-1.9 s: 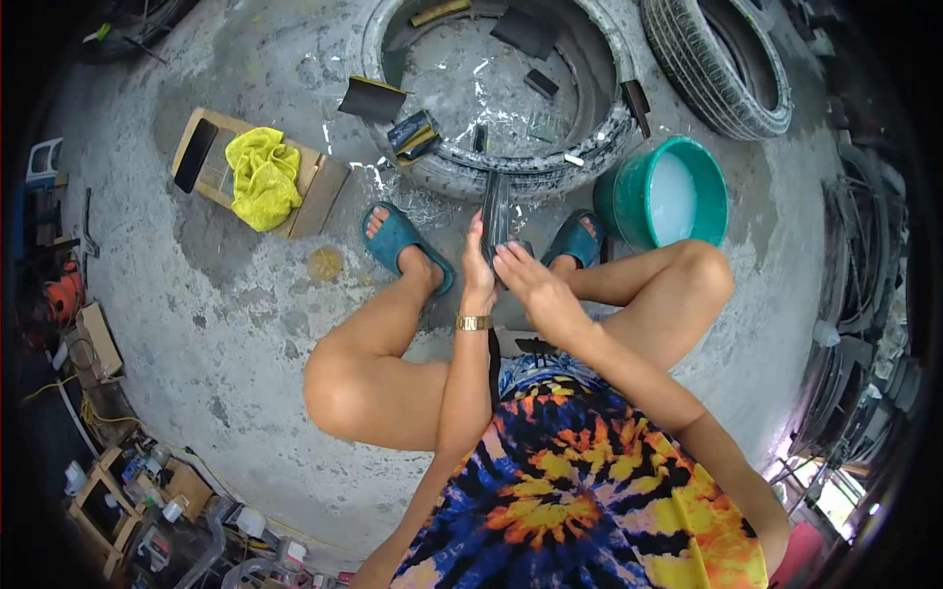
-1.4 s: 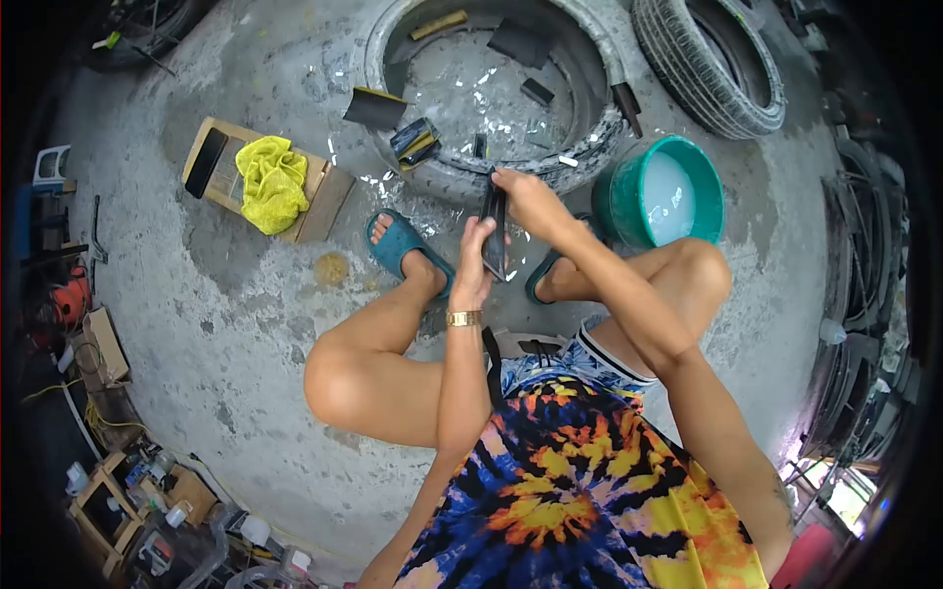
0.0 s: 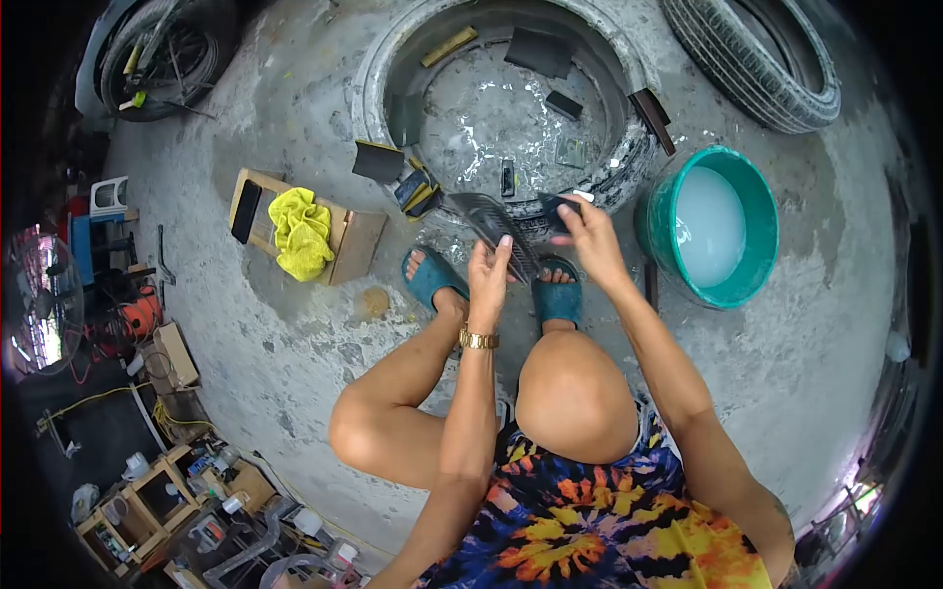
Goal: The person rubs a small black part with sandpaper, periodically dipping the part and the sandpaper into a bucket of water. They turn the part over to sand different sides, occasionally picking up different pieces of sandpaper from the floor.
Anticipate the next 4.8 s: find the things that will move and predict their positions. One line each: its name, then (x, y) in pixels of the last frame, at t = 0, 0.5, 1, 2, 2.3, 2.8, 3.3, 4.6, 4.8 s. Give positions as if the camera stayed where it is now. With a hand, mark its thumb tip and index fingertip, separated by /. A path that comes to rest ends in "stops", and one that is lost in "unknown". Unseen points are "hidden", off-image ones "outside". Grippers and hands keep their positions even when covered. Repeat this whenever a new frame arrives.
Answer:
long black plastic part: (495, 233) (517, 225) (514, 215) (520, 223) (515, 221) (513, 219) (516, 221) stops
left hand: (506, 236)/(508, 238) (510, 227)/(529, 237) (511, 228)/(526, 240) (505, 223)/(532, 229) (501, 219)/(523, 220) stops
right hand: (556, 209)/(549, 199) (539, 235)/(527, 204) (539, 244)/(527, 213) (568, 265)/(541, 235) (548, 268)/(533, 244) (536, 241)/(526, 218) (547, 258)/(529, 233) (570, 290)/(536, 263) (575, 295)/(537, 269)

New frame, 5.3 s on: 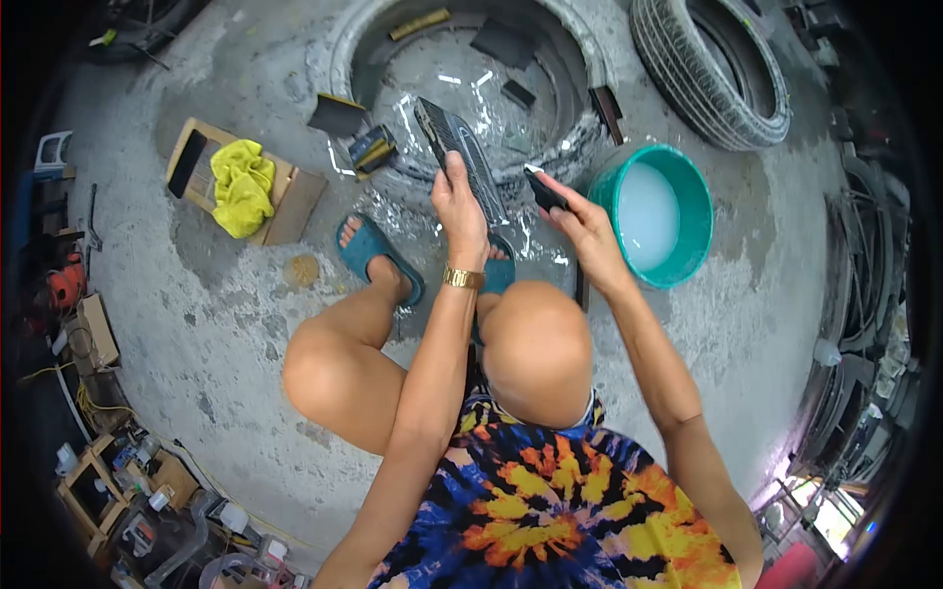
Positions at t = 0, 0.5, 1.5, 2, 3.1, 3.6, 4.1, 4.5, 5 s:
long black plastic part: (463, 158) (458, 145) (479, 181) (477, 180) (463, 206) (464, 210) (469, 227) (465, 211) (607, 190)
small dark sandpaper piece: (545, 191) hidden hidden hidden (507, 150) (538, 137) (570, 124) (597, 115) (678, 167)
left hand: (444, 157)/(468, 165) (431, 136)/(464, 141) (451, 173)/(447, 129) (472, 192)/(461, 143) (459, 205)/(478, 227) (453, 202)/(473, 215) (455, 208)/(472, 218) (467, 212)/(473, 215) (604, 190)/(606, 182)
right hand: (555, 213)/(539, 177) (514, 270)/(503, 212) (531, 299)/(536, 237) (518, 279)/(527, 219) (511, 165)/(506, 144) (477, 206)/(467, 175) (468, 206)/(457, 173) (600, 119)/(584, 102) (642, 211)/(636, 208)

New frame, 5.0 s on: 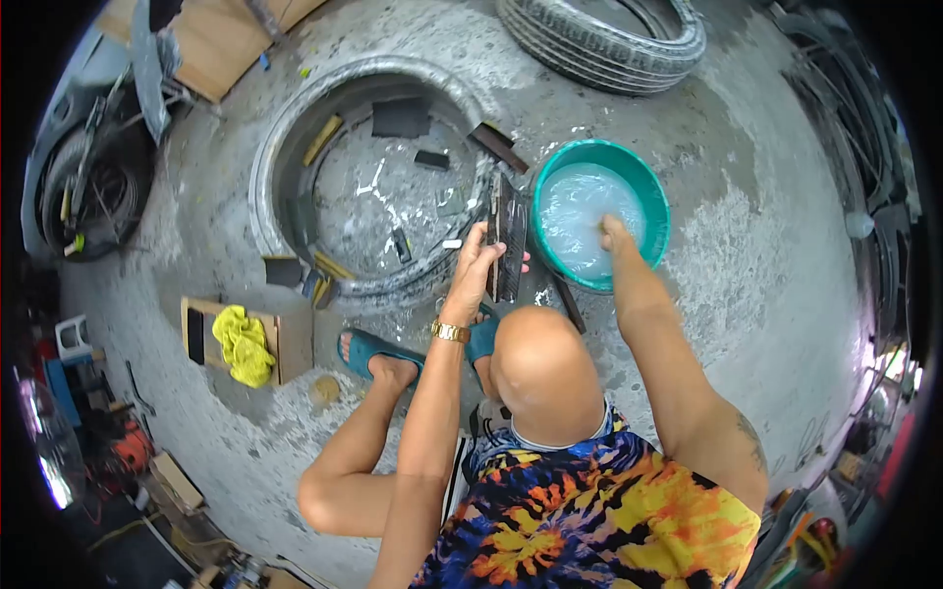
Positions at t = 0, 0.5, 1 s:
long black plastic part: (508, 239) (610, 191) (575, 186)
small dark sandpaper piece: (565, 177) (654, 178) hidden
left hand: (503, 242)/(506, 231) (605, 191)/(609, 189) (578, 192)/(578, 185)
right hand: (596, 209)/(590, 207) (660, 177)/(645, 164) (609, 214)/(605, 207)

